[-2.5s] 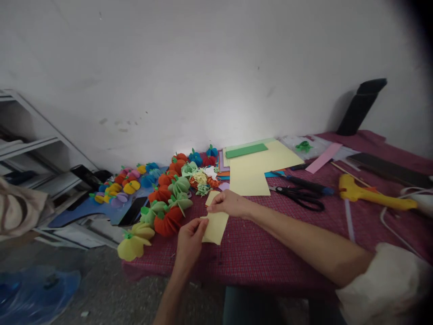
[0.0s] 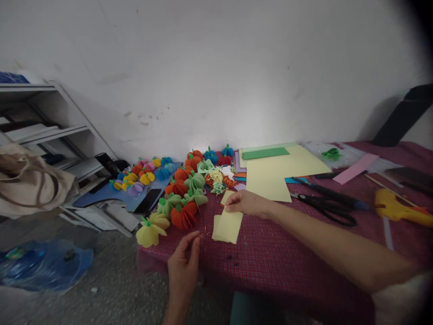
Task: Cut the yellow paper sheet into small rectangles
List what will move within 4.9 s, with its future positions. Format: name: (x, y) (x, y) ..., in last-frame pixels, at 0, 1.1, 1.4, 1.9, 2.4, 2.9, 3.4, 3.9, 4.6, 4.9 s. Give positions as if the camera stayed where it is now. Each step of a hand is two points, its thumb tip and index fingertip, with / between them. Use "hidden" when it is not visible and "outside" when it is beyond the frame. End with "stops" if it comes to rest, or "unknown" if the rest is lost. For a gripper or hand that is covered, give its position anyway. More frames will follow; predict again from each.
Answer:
small yellow paper rectangle: (229, 227) (223, 228) (220, 221) stops
large yellow paper sheet: (267, 181) (267, 181) (267, 181) (267, 177) (277, 209) (292, 196) (300, 212) (299, 224) (295, 227) (294, 222)
left hand: (200, 242)/(201, 236) (223, 259)/(222, 237) (222, 252)/(220, 231) (259, 244)/(257, 226) (272, 196)/(275, 198) (288, 191)/(288, 190) (290, 201)/(292, 203) (283, 199)/(279, 191) (281, 199)/(276, 198) (279, 197)/(273, 195)
right hand: (225, 211)/(226, 212) (226, 225)/(223, 224) (257, 204)/(256, 205) (278, 193)/(274, 196) (317, 237)/(307, 232) (330, 195)/(309, 201) (332, 204)/(318, 211) (336, 209)/(323, 206) (335, 213)/(319, 212) (330, 211)/(310, 196)

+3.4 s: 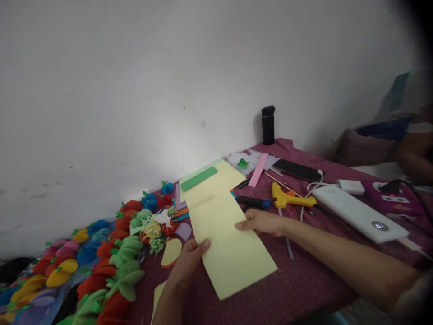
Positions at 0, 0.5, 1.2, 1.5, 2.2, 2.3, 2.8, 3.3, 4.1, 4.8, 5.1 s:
large yellow paper sheet: (227, 240) (229, 255) (228, 258) (227, 251) (229, 252) (229, 252) (229, 253) (235, 286) (234, 298) (239, 291) (241, 253)
left hand: (210, 240)/(217, 237) (205, 241)/(205, 227) (206, 239)/(207, 235) (204, 237)/(204, 233) (205, 238)/(206, 235) (205, 238)/(206, 236) (206, 239)/(207, 235) (217, 247)/(223, 256) (226, 255)/(228, 263) (229, 252)/(229, 261) (214, 244)/(213, 250)
right hand: (238, 227)/(236, 235) (242, 230)/(235, 231) (244, 233)/(236, 236) (239, 235)/(228, 221) (238, 237)/(228, 223) (238, 237)/(229, 223) (239, 239)/(228, 224) (243, 260)/(226, 239) (242, 267)/(224, 245) (233, 249)/(236, 253) (236, 224)/(238, 228)

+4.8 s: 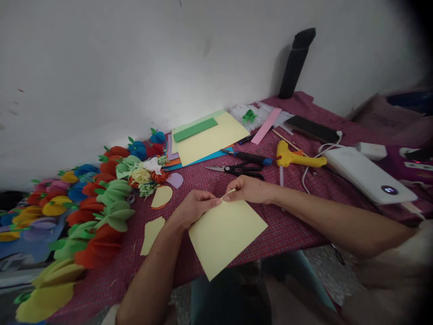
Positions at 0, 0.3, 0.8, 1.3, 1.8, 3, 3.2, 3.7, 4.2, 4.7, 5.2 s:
large yellow paper sheet: (226, 233) (234, 204) (228, 186) (228, 188) (227, 189) (216, 181) (217, 213) (220, 239) (221, 240) (221, 230) (223, 213)
left hand: (221, 201)/(220, 209) (206, 193)/(204, 199) (211, 197)/(213, 204) (211, 200)/(212, 206) (211, 201)/(212, 204) (200, 189)/(203, 188) (190, 180)/(206, 188) (223, 206)/(223, 211) (222, 197)/(225, 201) (214, 196)/(219, 206) (206, 196)/(204, 203)
right hand: (226, 200)/(228, 203) (234, 176)/(235, 180) (236, 164)/(236, 169) (235, 168)/(236, 171) (236, 166)/(236, 172) (237, 178)/(236, 184) (236, 196)/(241, 202) (238, 216)/(246, 217) (238, 218)/(243, 220) (239, 209)/(245, 213) (242, 194)/(246, 199)

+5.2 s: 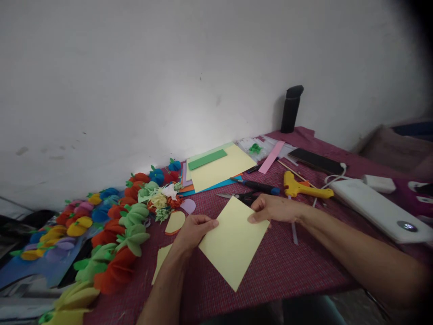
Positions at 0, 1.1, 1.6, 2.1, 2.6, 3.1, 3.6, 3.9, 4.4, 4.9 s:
large yellow paper sheet: (234, 241) (235, 208) (232, 203) (228, 250) (230, 251) (252, 285) (247, 281) (246, 296) outside outside
left hand: (218, 222)/(216, 230) (194, 206)/(195, 198) (217, 218)/(220, 231) (219, 225)/(219, 233) (220, 228)/(220, 240) (242, 251)/(233, 263) (236, 251)/(234, 260) (238, 267)/(233, 274) outside (230, 303)/(236, 294)
right hand: (252, 222)/(256, 228) (254, 201)/(256, 207) (250, 199)/(249, 203) (246, 230)/(251, 236) (249, 227)/(248, 231) (244, 249)/(243, 249) (254, 239)/(256, 240) (261, 245)/(259, 242) outside (290, 318)/(290, 321)

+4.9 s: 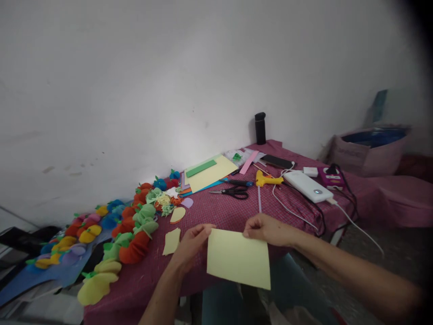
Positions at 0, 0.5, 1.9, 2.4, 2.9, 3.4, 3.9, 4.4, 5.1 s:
large yellow paper sheet: (239, 258) (238, 264) (221, 228) (218, 226) stops
black and blue utility knife: (239, 182) (239, 182) (239, 182) (238, 182) (247, 203) (263, 241) (259, 237) (266, 234) (260, 232)
left hand: (214, 232)/(219, 234) (225, 232)/(225, 236) (212, 216)/(212, 208) (227, 241)/(227, 223) (223, 237)/(225, 235) (223, 234)/(225, 230) (229, 230)/(226, 215) stops
right hand: (245, 236)/(248, 243) (235, 237)/(238, 245) (238, 208)/(245, 214) (240, 185)/(241, 183) unknown

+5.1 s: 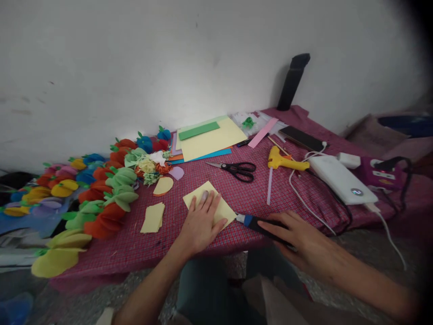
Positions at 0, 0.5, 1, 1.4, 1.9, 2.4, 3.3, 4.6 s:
black and blue utility knife: (265, 229) (258, 224) (250, 223) (253, 221) (250, 218) (248, 215) (241, 211) (238, 203)
left hand: (226, 221)/(222, 197) (226, 224)/(220, 197) (226, 225)/(219, 198) (225, 223)/(218, 195) (218, 210)/(213, 187) unknown
right hand: (282, 239)/(259, 224) (275, 231)/(254, 218) (266, 226)/(246, 215) (268, 226)/(251, 214) (265, 223)/(247, 211) (264, 221)/(248, 208) (254, 215)/(241, 203) (249, 206)/(236, 195)

